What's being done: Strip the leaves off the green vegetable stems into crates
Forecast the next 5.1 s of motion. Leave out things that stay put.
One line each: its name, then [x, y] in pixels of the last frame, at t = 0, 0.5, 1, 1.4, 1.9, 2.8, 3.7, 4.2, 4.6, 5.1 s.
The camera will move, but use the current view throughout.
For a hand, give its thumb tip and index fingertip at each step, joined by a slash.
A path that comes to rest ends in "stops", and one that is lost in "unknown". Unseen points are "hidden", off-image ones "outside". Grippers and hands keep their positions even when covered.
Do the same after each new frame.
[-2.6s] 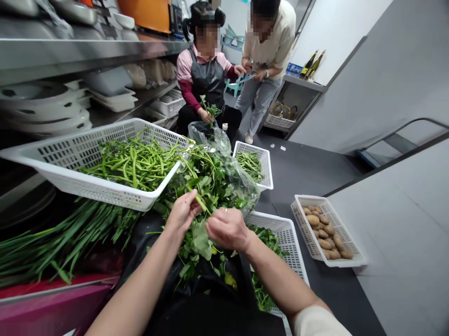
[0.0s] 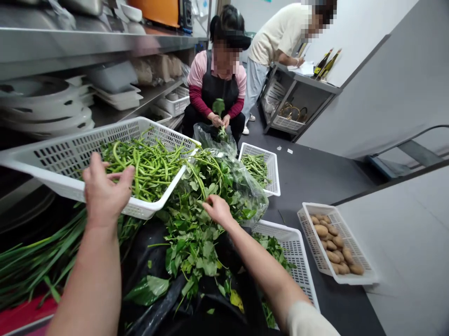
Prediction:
leafy green vegetable stem: [202, 189] [207, 176] [216, 207] [215, 209] [209, 212] [217, 247] [199, 225] hidden hidden hidden
left hand: [152, 175]/[157, 175] [202, 182]/[202, 183] [208, 188]/[208, 190] [212, 200]/[207, 201] [219, 208]/[209, 209] [225, 268]/[207, 277] [215, 237]/[200, 249] unknown
right hand: [201, 205]/[204, 203] [214, 185]/[214, 193] [232, 227]/[226, 231] [230, 221]/[231, 225] [215, 231]/[220, 239] [225, 238]/[223, 241] [201, 261]/[199, 261] unknown

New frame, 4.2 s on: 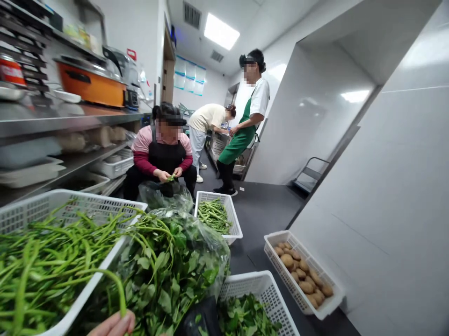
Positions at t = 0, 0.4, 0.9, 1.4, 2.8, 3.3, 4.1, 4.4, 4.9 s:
leafy green vegetable stem: hidden hidden [163, 245] [164, 270] [154, 303] [159, 305] [166, 308] [166, 333] outside

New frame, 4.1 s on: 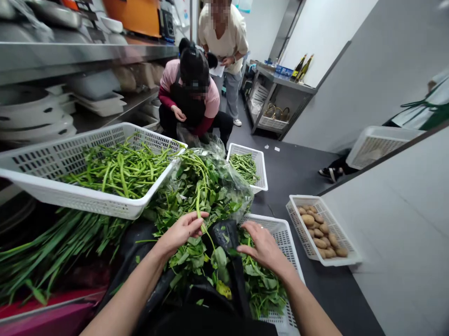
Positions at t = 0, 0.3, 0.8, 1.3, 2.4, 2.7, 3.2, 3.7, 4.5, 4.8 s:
leafy green vegetable stem: [199, 207] [198, 220] [191, 238] [190, 234] [126, 175] hidden hidden hidden hidden hidden
leafy green vegetable stem: hidden hidden hidden hidden hidden [195, 186] [185, 217] [187, 217] [205, 218] [212, 218]
left hand: [208, 220]/[210, 216] [207, 239]/[208, 230] [191, 247]/[191, 258] [187, 257]/[184, 268] [122, 187]/[134, 188] [175, 190]/[178, 190] [192, 190]/[187, 193] [188, 191]/[186, 188] unknown
right hand: [236, 243]/[239, 235] [208, 234]/[211, 243] [189, 248]/[186, 245] [201, 216]/[204, 223] [190, 230]/[188, 215] [198, 200]/[199, 203] [190, 203]/[191, 211] [195, 230]/[191, 241] unknown

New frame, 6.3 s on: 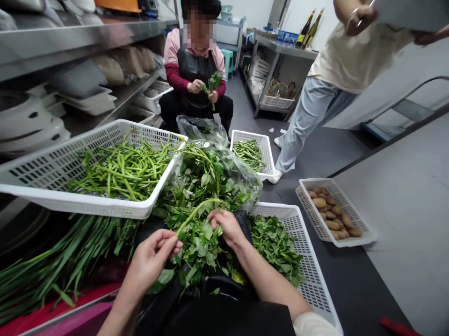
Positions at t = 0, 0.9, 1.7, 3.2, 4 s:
leafy green vegetable stem: [194, 213] [190, 225] hidden hidden hidden
leafy green vegetable stem: hidden hidden [216, 174] [183, 218] [178, 213]
left hand: [186, 235]/[181, 242] [174, 246]/[169, 257] [125, 192]/[137, 190] [179, 194]/[180, 193] [177, 196]/[176, 193]
right hand: [207, 216]/[206, 223] [218, 210]/[211, 214] [217, 187]/[215, 187] [208, 233]/[207, 237] [211, 235]/[208, 241]

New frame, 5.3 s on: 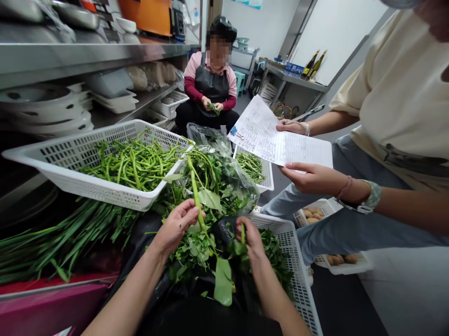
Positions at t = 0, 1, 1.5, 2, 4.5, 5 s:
leafy green vegetable stem: [196, 198] [200, 207] [204, 203] [207, 204] [194, 182] [200, 187]
left hand: [205, 208]/[201, 208] [207, 211]/[207, 201] [184, 208]/[187, 201] [190, 195]/[185, 206] unknown
right hand: [237, 219]/[239, 228] [227, 235]/[228, 249] [253, 236]/[256, 251] [254, 241]/[257, 258] [200, 204]/[203, 206] [219, 204]/[216, 210]

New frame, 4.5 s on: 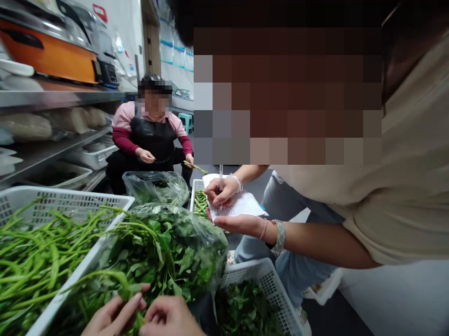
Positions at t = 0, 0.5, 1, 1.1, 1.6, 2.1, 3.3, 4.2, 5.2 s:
leafy green vegetable stem: [123, 285] [122, 316] outside outside outside outside outside outside outside
right hand: [135, 330]/[142, 328] outside outside [182, 317]/[185, 327] outside outside [179, 332]/[171, 313] [190, 275]/[181, 271] [205, 250]/[205, 256]

